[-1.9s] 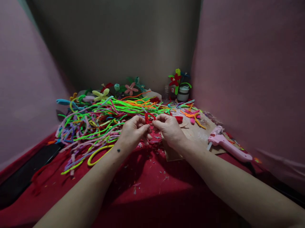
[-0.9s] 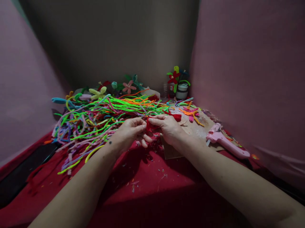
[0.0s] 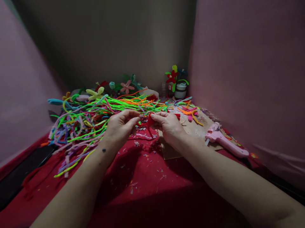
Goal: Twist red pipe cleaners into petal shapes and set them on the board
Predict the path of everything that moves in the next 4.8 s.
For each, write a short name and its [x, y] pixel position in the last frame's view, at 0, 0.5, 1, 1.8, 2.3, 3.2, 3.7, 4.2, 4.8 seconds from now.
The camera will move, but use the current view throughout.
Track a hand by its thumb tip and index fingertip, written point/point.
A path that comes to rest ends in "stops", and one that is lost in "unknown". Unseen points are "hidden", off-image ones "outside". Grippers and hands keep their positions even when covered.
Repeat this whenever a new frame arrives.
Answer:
red pipe cleaner petal: [150, 122] [147, 118] [146, 116] [143, 125] [144, 125] [142, 126] [148, 121] stops
left hand: [142, 120]/[142, 118] [150, 124]/[146, 128] [149, 125]/[148, 127] [144, 123]/[142, 125] [142, 125]/[143, 128] [143, 122]/[140, 128] [148, 126]/[146, 128] [146, 125]/[147, 126] [145, 124]/[145, 124]
right hand: [150, 115]/[153, 118] [149, 116]/[151, 117] [145, 121]/[145, 120] [139, 132]/[141, 135] [140, 133]/[141, 138] [142, 132]/[146, 135] [148, 124]/[149, 124] [147, 122]/[147, 124] [148, 122]/[145, 124]

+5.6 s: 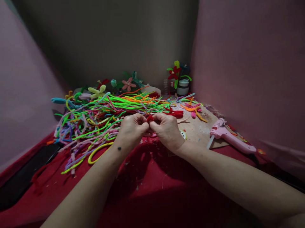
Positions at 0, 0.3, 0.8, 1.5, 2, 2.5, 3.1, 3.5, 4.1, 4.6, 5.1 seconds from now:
left hand: [148, 126]/[149, 125] [147, 128]/[147, 125] [146, 130]/[146, 127] [148, 125]/[146, 130] [146, 122]/[147, 123] [150, 123]/[151, 125] [152, 122]/[147, 121] [152, 122]/[151, 119] [150, 121]/[146, 122] [147, 119]/[145, 126] [148, 121]/[148, 123]
right hand: [151, 122]/[147, 124] [151, 123]/[148, 127] [151, 125]/[150, 129] [149, 122]/[148, 122] [151, 121]/[152, 125] [153, 122]/[153, 123] [152, 122]/[153, 124] [150, 122]/[151, 127] [146, 125]/[145, 131] [142, 130]/[146, 134] [141, 129]/[145, 134]

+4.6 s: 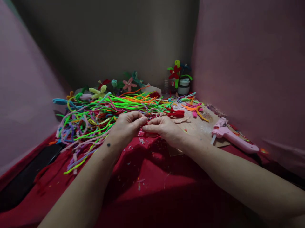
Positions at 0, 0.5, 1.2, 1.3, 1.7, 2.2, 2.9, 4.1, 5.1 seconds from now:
red pipe cleaner petal: [147, 122] [149, 122] [152, 114] [152, 116] [159, 108] [156, 108] [154, 111] stops
left hand: [149, 119]/[146, 126] [150, 121]/[150, 123] [152, 120]/[151, 124] [153, 125]/[149, 130] [138, 118]/[139, 122] [159, 115]/[160, 123] [153, 116]/[156, 124] [153, 117]/[150, 127] [152, 118]/[150, 121]
right hand: [143, 130]/[148, 134] [142, 129]/[146, 134] [149, 118]/[151, 124] [150, 119]/[152, 124] [155, 112]/[156, 115] [152, 111]/[154, 112] [154, 111]/[155, 116] [154, 110]/[155, 111] [152, 116]/[153, 116]

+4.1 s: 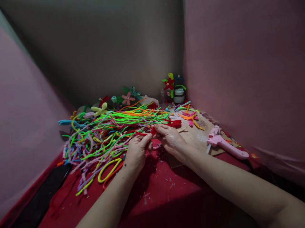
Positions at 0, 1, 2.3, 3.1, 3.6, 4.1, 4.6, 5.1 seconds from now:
red pipe cleaner petal: [153, 131] [154, 130] [154, 134] [156, 132] [158, 131] [166, 125] [172, 120] [174, 115]
left hand: [153, 134]/[151, 144] [152, 135]/[150, 137] [151, 139]/[150, 143] [153, 141]/[150, 146] [147, 142]/[148, 141] unknown
right hand: [154, 128]/[155, 128] [152, 133]/[152, 133] [152, 136]/[152, 140] [153, 135]/[153, 138] [150, 133]/[151, 137] [141, 158]/[140, 160] [141, 165]/[140, 165] [141, 164]/[140, 164]

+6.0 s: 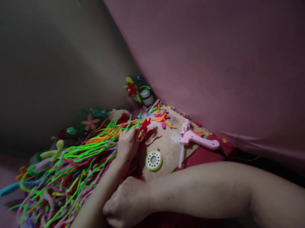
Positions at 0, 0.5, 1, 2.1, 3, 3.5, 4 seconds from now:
red pipe cleaner petal: [145, 125] [146, 128] [146, 130] [145, 133] stops
left hand: [138, 134]/[138, 136] [141, 135]/[140, 134] [139, 136]/[141, 136] [138, 131]/[139, 134] [136, 142]/[138, 143] [130, 160]/[133, 159] [132, 166]/[136, 164]
right hand: [107, 223]/[112, 218] [107, 223]/[112, 218] [108, 222]/[114, 217] [110, 224]/[113, 222] outside/[114, 225] outside/[117, 227] outside

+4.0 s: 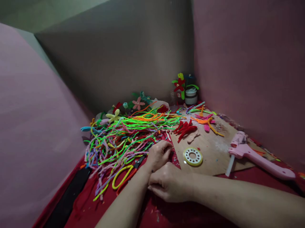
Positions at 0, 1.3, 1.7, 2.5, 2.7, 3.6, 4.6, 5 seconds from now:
long red pipe cleaner: hidden hidden hidden [140, 134] [140, 134] [140, 134] [157, 135] [157, 136]
left hand: [169, 150]/[173, 150] [133, 136]/[135, 138] [138, 136]/[135, 136] [128, 125]/[131, 123] [130, 124]/[130, 125] [123, 130]/[122, 128] [162, 137]/[160, 140] [159, 137]/[159, 140]

